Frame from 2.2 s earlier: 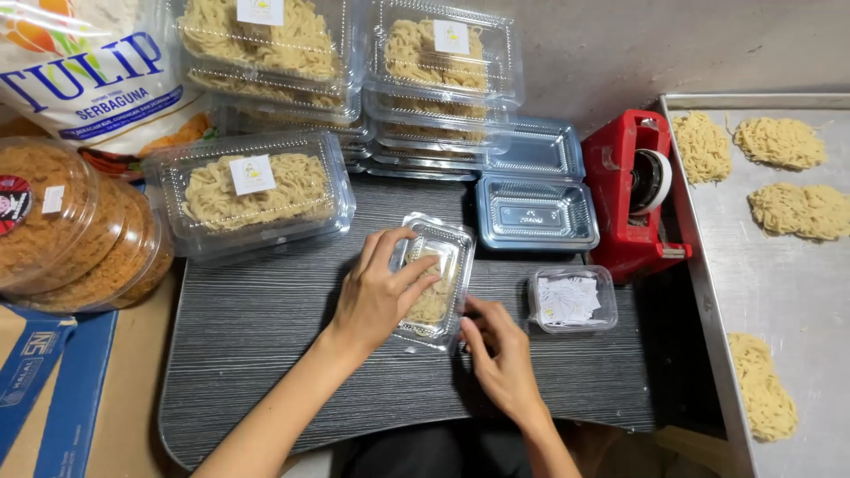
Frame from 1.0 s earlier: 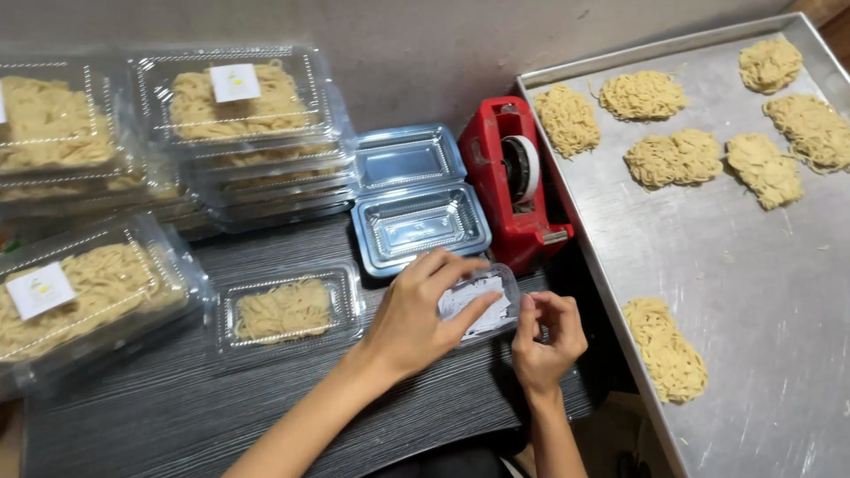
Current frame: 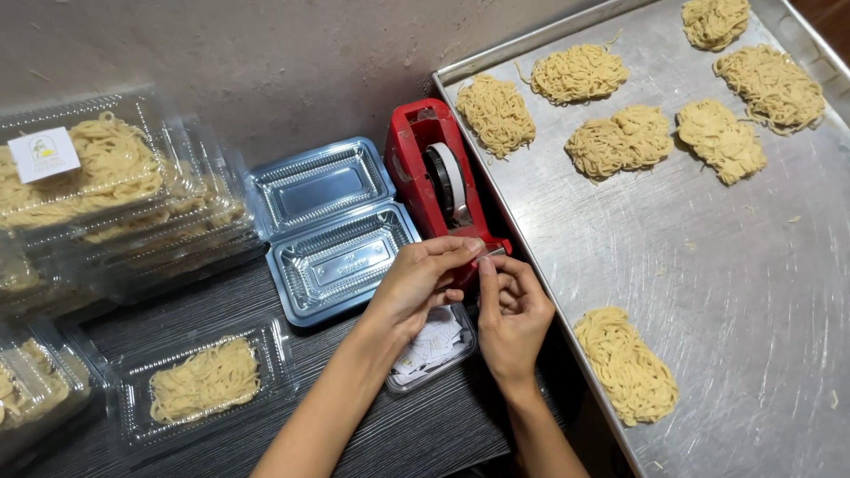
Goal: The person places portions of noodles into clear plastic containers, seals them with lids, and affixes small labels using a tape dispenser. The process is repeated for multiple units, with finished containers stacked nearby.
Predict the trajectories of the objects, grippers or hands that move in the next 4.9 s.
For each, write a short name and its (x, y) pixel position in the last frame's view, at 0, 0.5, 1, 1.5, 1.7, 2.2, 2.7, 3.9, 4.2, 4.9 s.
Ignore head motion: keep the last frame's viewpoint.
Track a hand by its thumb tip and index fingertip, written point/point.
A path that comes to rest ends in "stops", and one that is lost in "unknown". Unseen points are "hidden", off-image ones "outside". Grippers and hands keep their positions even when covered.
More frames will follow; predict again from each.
small clear plastic container of noodles: (206, 381) (206, 381) (206, 381) (206, 381) (206, 381) (206, 381) (206, 381) (194, 392) stops
piece of clear tape: hidden (491, 261) (485, 260) (485, 263) (486, 262) (477, 353) (270, 449) (280, 384) (276, 375) (273, 369)
left hand: (482, 247)/(486, 246) (489, 256)/(486, 251) (486, 254)/(489, 251) (487, 259)/(489, 255) (488, 260)/(488, 256) (441, 271)/(417, 243) (254, 453)/(254, 450) (262, 431)/(222, 372) stops
right hand: (489, 265)/(488, 260) (496, 268)/(487, 274) (488, 271)/(481, 271) (487, 269)/(484, 270) (489, 268)/(487, 271) (490, 356)/(475, 353) (288, 471)/(277, 428) (297, 381)/(288, 379) (292, 370)/(281, 369) (273, 369)/(281, 376)

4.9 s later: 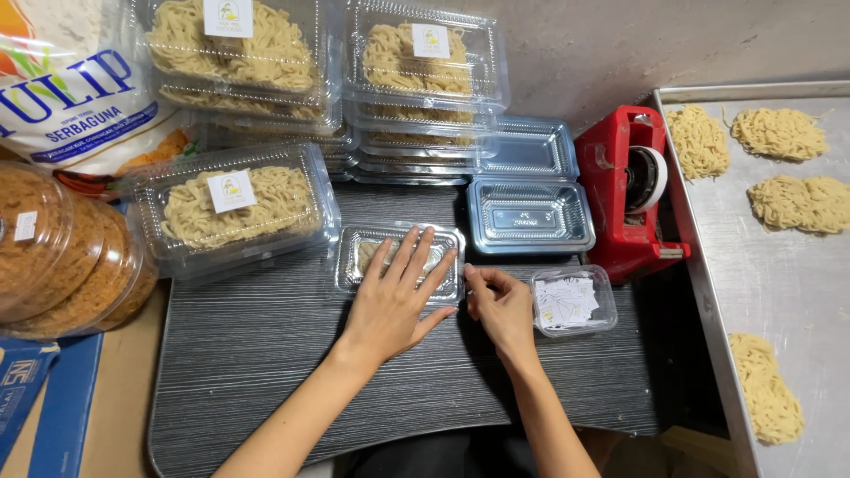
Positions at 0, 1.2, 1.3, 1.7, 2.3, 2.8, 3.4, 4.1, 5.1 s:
small clear plastic container of noodles: (398, 263) (410, 295) (406, 298) (421, 306) (430, 305) stops
small white label with yellow logo: hidden hidden hidden hidden hidden hidden (551, 303) (580, 300) (570, 306)
left hand: (457, 309)/(457, 251) (450, 295)/(420, 252) (454, 309)/(412, 237) (439, 324)/(443, 265) (427, 353)/(469, 295) (429, 346)/(468, 303) (462, 327)/(466, 312) (463, 311)/(468, 306) (482, 308)/(487, 310)
right hand: (467, 270)/(462, 280) (398, 386)/(399, 398) (428, 391)/(430, 404) (558, 319)/(567, 313) (547, 321)/(559, 314) (560, 311)/(570, 311) (557, 310)/(556, 286) (592, 294)/(608, 266) (584, 305)/(586, 282)

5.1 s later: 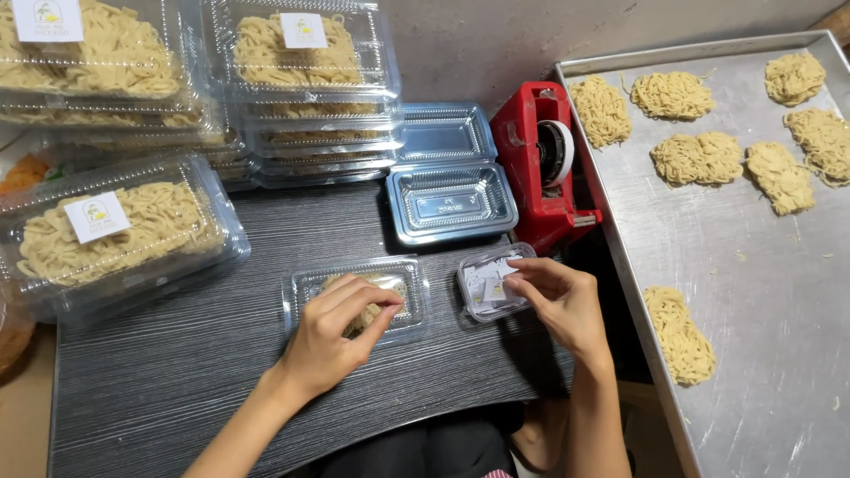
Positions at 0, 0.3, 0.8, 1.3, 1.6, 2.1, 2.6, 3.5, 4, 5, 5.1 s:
small white label with yellow logo: (498, 287) (496, 285) (498, 280) (493, 285) (494, 286) (427, 292) (360, 301) stops
left hand: (398, 304)/(403, 305) (494, 302)/(489, 274) (493, 276)/(494, 261) (492, 283)/(498, 263) (496, 282)/(501, 270) (423, 287)/(427, 279) (353, 302)/(350, 293) (594, 203)/(591, 203) stops
right hand: (508, 284)/(508, 261) (511, 282)/(517, 261) (527, 272)/(537, 253) (509, 275)/(516, 248) (512, 280)/(514, 252) (459, 295)/(463, 268) (454, 297)/(458, 276) (585, 260)/(582, 256) (593, 218)/(596, 215) (590, 225)/(579, 227) (590, 226)/(580, 229)

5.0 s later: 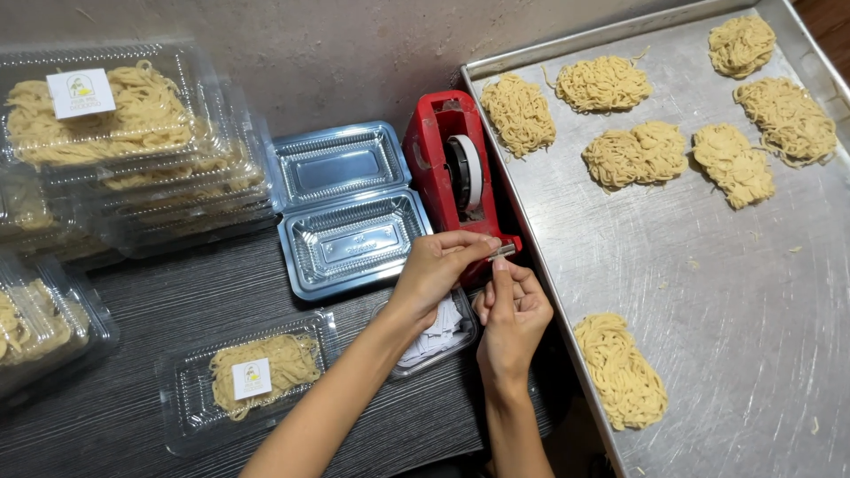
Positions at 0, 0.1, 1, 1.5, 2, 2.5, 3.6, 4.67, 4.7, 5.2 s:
piece of clear tape: (498, 252) (499, 253) (497, 258) (504, 319) (365, 429) (190, 429) (209, 403) (236, 389) stops
left hand: (497, 242)/(498, 234) (497, 243)/(497, 235) (496, 256)/(492, 249) (496, 251)/(460, 230) (339, 441)/(340, 426) (167, 447)/(176, 440) (191, 416)/(208, 410) (225, 407)/(225, 399) (225, 407)/(226, 399) (228, 405)/(234, 391)
right hand: (501, 261)/(491, 263) (502, 262)/(492, 266) (499, 265)/(496, 266) (511, 327)/(493, 312) (395, 446)/(372, 403) (212, 422)/(208, 409) (221, 408)/(219, 405) (242, 390)/(252, 389) stops

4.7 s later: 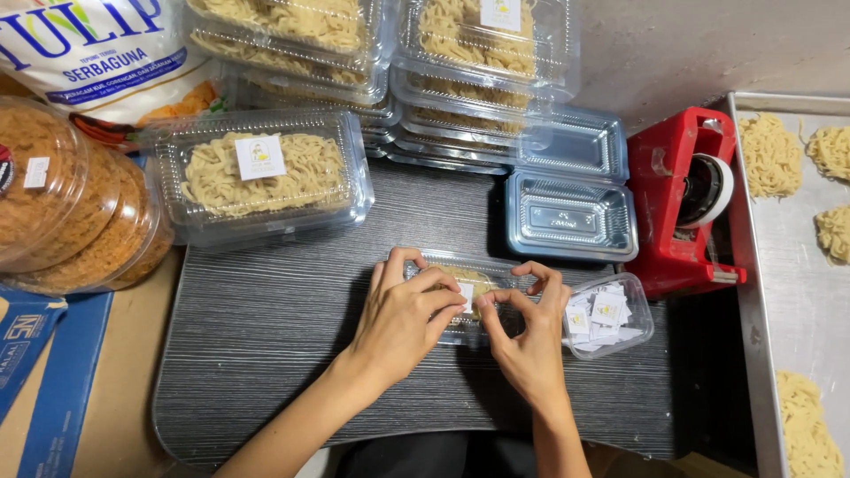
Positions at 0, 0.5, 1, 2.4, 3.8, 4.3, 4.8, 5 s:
left hand: (464, 309)/(463, 303) (458, 309)/(468, 299) (457, 308)/(470, 297) (750, 261)/(738, 262) (751, 266)/(748, 264) (735, 268)/(731, 267) stops
right hand: (480, 301)/(479, 304) (477, 299)/(479, 303) (500, 303)/(495, 292) (743, 297)/(771, 282) (736, 284)/(718, 286) (725, 287)/(708, 287) stops

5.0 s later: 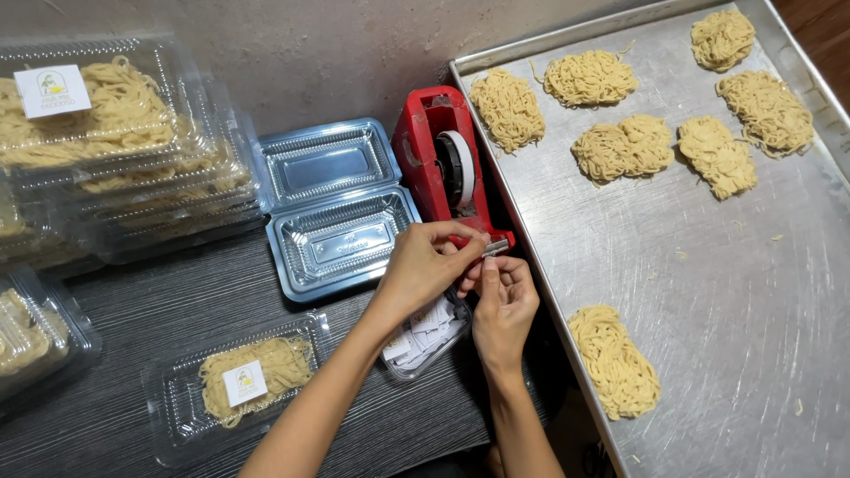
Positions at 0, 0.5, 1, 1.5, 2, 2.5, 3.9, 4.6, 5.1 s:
small clear plastic container of noodles: (240, 386) (240, 386) (240, 386) (240, 386) (240, 386) (240, 386) (227, 389) (193, 335) (168, 300)
small white label with yellow logo: (244, 382) (244, 382) (244, 382) (244, 382) (244, 382) (244, 382) (229, 392) (198, 329) (159, 298)
piece of clear tape: (487, 250) (486, 250) (472, 306) (222, 419) (193, 405) (200, 405) hidden hidden hidden
left hand: (482, 247)/(486, 244) (487, 247)/(488, 246) (462, 314)/(458, 303) (204, 416)/(209, 411) (190, 412)/(189, 418) (203, 411)/(192, 420) (163, 434)/(167, 417) (184, 399)/(175, 382) (170, 389)/(149, 360)
right hand: (492, 258)/(485, 262) (491, 257)/(488, 262) (482, 327)/(469, 312) (241, 437)/(232, 399) (242, 406)/(235, 381) (230, 411)/(224, 401) (221, 460)/(223, 405) (214, 390)/(178, 367) (256, 332)/(240, 305)

